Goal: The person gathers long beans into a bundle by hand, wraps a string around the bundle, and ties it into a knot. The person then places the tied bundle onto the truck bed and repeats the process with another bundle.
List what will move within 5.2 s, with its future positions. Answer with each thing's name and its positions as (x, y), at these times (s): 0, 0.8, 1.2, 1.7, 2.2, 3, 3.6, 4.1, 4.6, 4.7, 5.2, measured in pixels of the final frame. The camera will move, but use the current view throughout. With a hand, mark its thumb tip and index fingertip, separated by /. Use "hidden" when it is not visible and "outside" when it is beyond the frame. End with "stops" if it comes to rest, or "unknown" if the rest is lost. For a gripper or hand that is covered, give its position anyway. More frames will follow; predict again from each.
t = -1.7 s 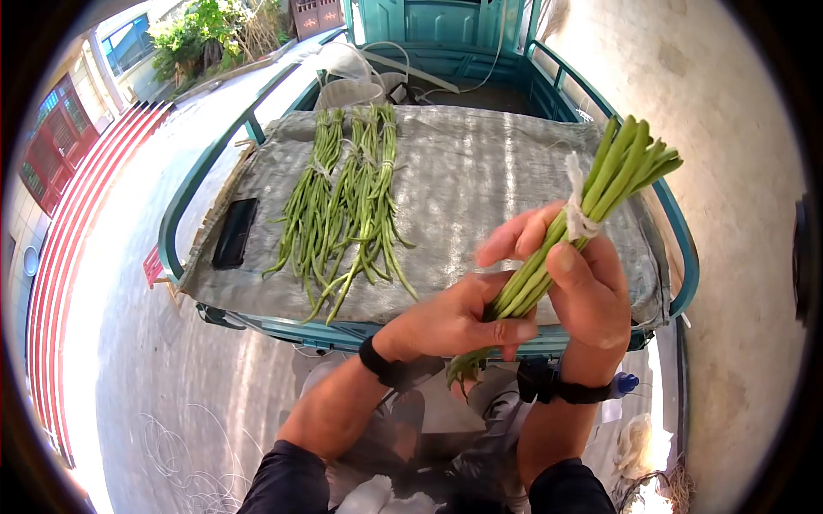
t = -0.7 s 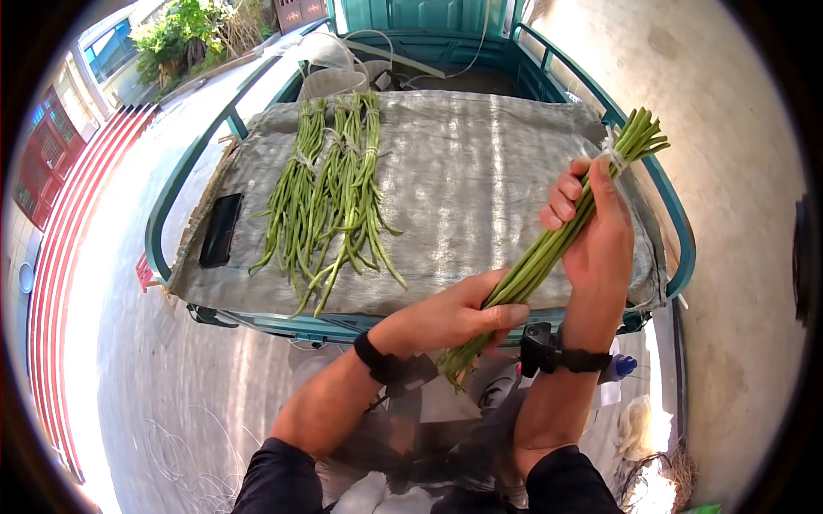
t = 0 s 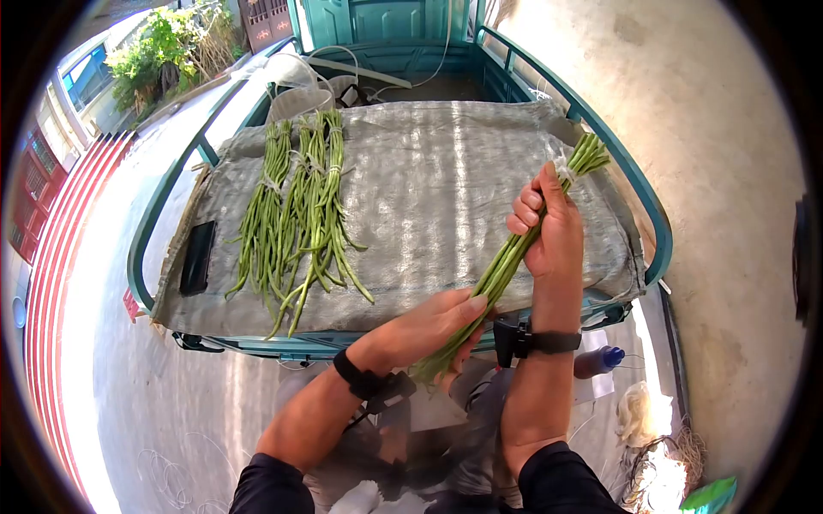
bundle of long green beans: (511, 260) (497, 263) (483, 269) (459, 270) (442, 268) (443, 267) (430, 263) (417, 264) stops
white tying string: hidden hidden hidden hidden hidden (618, 230) (530, 221) (446, 274) (437, 270) (439, 270) (447, 264)
left hand: (486, 299)/(498, 321) (482, 300)/(480, 328) (470, 296)/(472, 327) (455, 287)/(465, 310) (436, 266)/(448, 288) (439, 265)/(453, 289) (428, 251)/(441, 273) (417, 243)/(435, 253) (421, 249)/(435, 268) stops
right hand: (554, 164)/(541, 187) (540, 170)/(526, 189) (522, 169)/(494, 183) (471, 206)/(471, 211) (520, 211)/(525, 200) (603, 239)/(614, 237) (537, 231)/(533, 229) (454, 272)/(455, 266) (435, 269)/(442, 264) (446, 269)/(451, 263) (465, 258)/(469, 253)

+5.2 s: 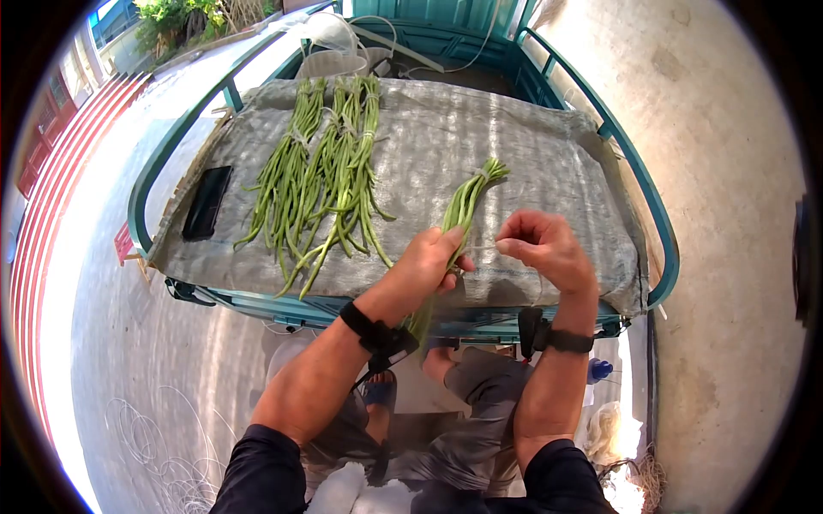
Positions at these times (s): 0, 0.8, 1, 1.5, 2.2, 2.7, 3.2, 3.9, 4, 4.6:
white tying string: (481, 248) (488, 245) (498, 237) (526, 199) (478, 229) (472, 242) (455, 240) (464, 249) (463, 248) (448, 215)
left hand: (460, 226)/(464, 249) (467, 230)/(463, 256) (469, 229)/(463, 258) (473, 236)/(470, 264) (466, 229)/(472, 255) (476, 239)/(479, 266) (476, 248)/(477, 274) (449, 210)/(465, 233) stops
right hand: (501, 246)/(504, 241) (507, 231)/(512, 228) (530, 206)/(528, 207) (548, 184)/(532, 163) (499, 197)/(503, 216) (476, 215)/(484, 225) (464, 228)/(469, 231) (459, 223)/(449, 225) (458, 220)/(447, 219) (453, 215)/(425, 189)

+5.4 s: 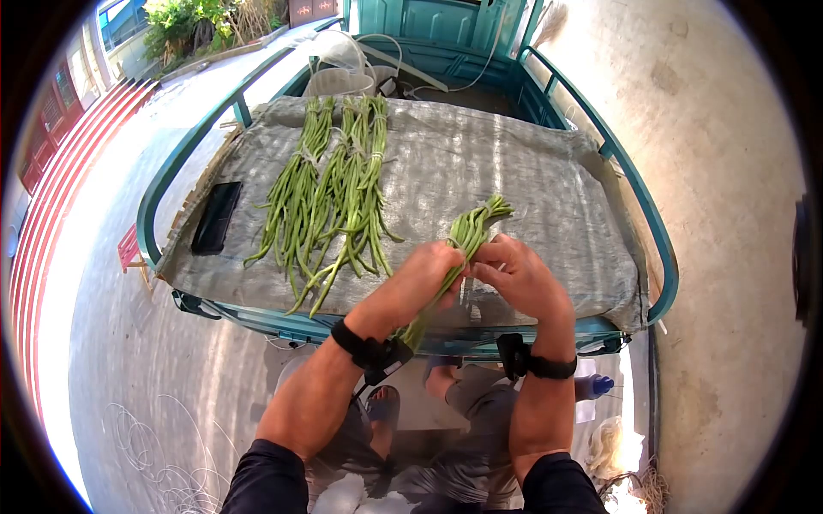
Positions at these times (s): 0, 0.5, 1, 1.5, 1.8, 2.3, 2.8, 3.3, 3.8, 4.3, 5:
bundle of long green beans: (454, 266) (460, 264) (460, 264) (459, 264) (458, 265) (462, 264) (473, 268) (467, 270) stops
white tying string: (464, 261) (472, 259) (473, 255) (470, 254) (473, 253) (474, 252) (484, 248) (471, 261) (465, 266) stops
left hand: (468, 256)/(459, 282) (478, 271)/(474, 268) (482, 269)/(475, 260) (480, 266)/(472, 258) (480, 266)/(470, 257) (483, 269)/(471, 258) (475, 266)/(493, 261) (453, 264)/(453, 255) (451, 256)/(444, 252) (451, 260)/(440, 256) (473, 282)/(474, 255)
right hand: (479, 269)/(476, 263) (490, 269)/(489, 259) (494, 261)/(497, 256) (492, 257)/(498, 252) (479, 260)/(494, 254) (488, 259)/(496, 255) (494, 257)/(504, 254) (492, 267)/(497, 259) (493, 271)/(495, 265) (495, 277)/(500, 273) (473, 262)/(472, 252)

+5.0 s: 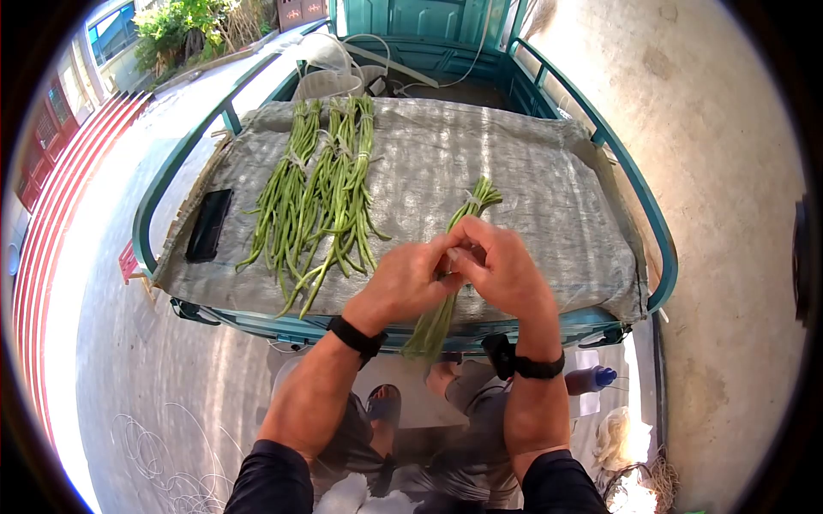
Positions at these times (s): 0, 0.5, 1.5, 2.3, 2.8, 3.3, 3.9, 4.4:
white tying string: (449, 263) (445, 266) (432, 255) (430, 258) (441, 270) (452, 271) (442, 262) (438, 258)
left hand: (459, 276)/(459, 249) (444, 254)/(428, 262) (449, 246)/(433, 225) (417, 250)/(428, 228) (428, 266)/(432, 262) (443, 269)/(438, 266) (439, 260)/(438, 264) (434, 255)/(433, 261)
right hand: (456, 256)/(455, 247) (447, 271)/(453, 262) (439, 264)/(432, 250) (436, 258)/(437, 268) (447, 254)/(450, 272) (452, 251)/(454, 269) (454, 267)/(458, 259) (449, 260)/(452, 250)

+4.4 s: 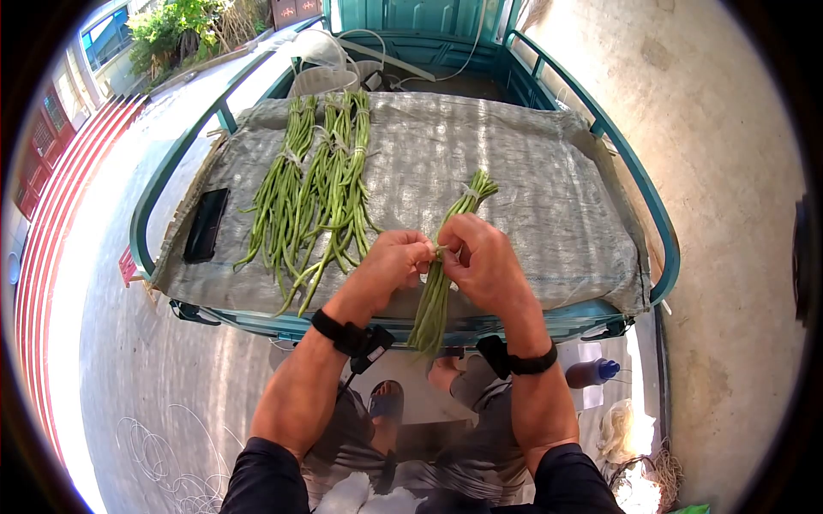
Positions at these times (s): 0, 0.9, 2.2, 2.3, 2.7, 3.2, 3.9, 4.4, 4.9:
bundle of long green beans: (440, 262) (443, 263) (440, 263) (440, 262) (442, 263) (443, 262) (446, 257) (449, 239) (451, 236)
white tying string: (437, 252) (444, 260) (437, 265) (436, 265) (435, 268) (436, 269) (440, 270) (447, 278) (432, 315)
left hand: (433, 249)/(432, 256) (440, 251)/(435, 248) (424, 248)/(416, 248) (424, 247)/(416, 245) (417, 240)/(412, 234) (371, 206)/(375, 191) (423, 239)/(417, 223) (423, 214)/(426, 215) (450, 232)/(466, 233)
right hand: (448, 254)/(451, 244) (449, 260)/(452, 258) (452, 279)/(462, 275) (453, 280)/(461, 276) (454, 276)/(462, 276) (455, 236)/(474, 238) (441, 234)/(474, 221) (449, 229)/(453, 207) (491, 211)/(478, 209)

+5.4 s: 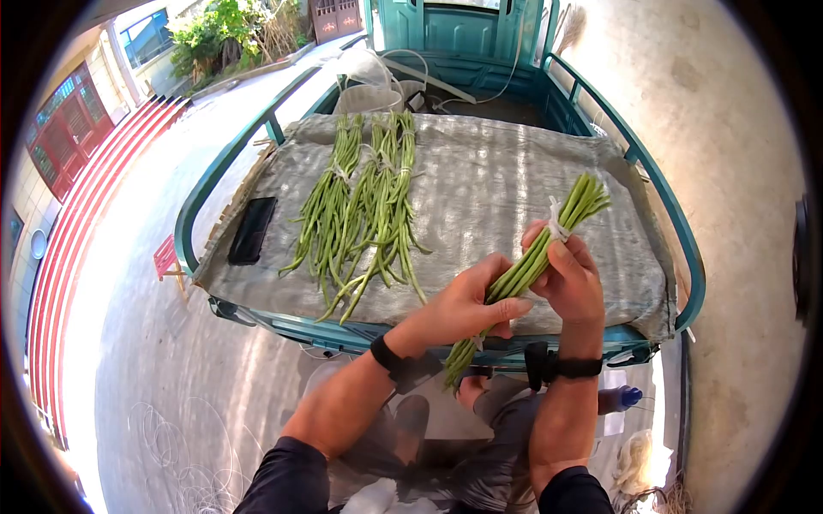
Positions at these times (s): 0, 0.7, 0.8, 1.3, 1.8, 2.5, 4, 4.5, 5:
bundle of long green beans: (521, 275) (530, 276) (531, 277) (366, 259) (188, 292) (138, 336) (96, 330) (176, 311) (312, 280)
white tying string: (477, 341) (444, 351) (437, 353) (394, 364) (229, 357) (165, 379) (110, 376) (202, 370) (339, 344)
left hand: (526, 300)/(524, 283) (531, 295)/(526, 295) (532, 295)/(531, 298) (322, 230)/(404, 247) (85, 191)/(146, 173) (24, 241)/(41, 241) unknown
right hand: (555, 238)/(532, 236) (567, 241)/(544, 225) (567, 241)/(544, 223) (492, 253)/(497, 256) (457, 289)/(473, 279) (455, 285)/(468, 274) (380, 292)/(396, 282) unknown

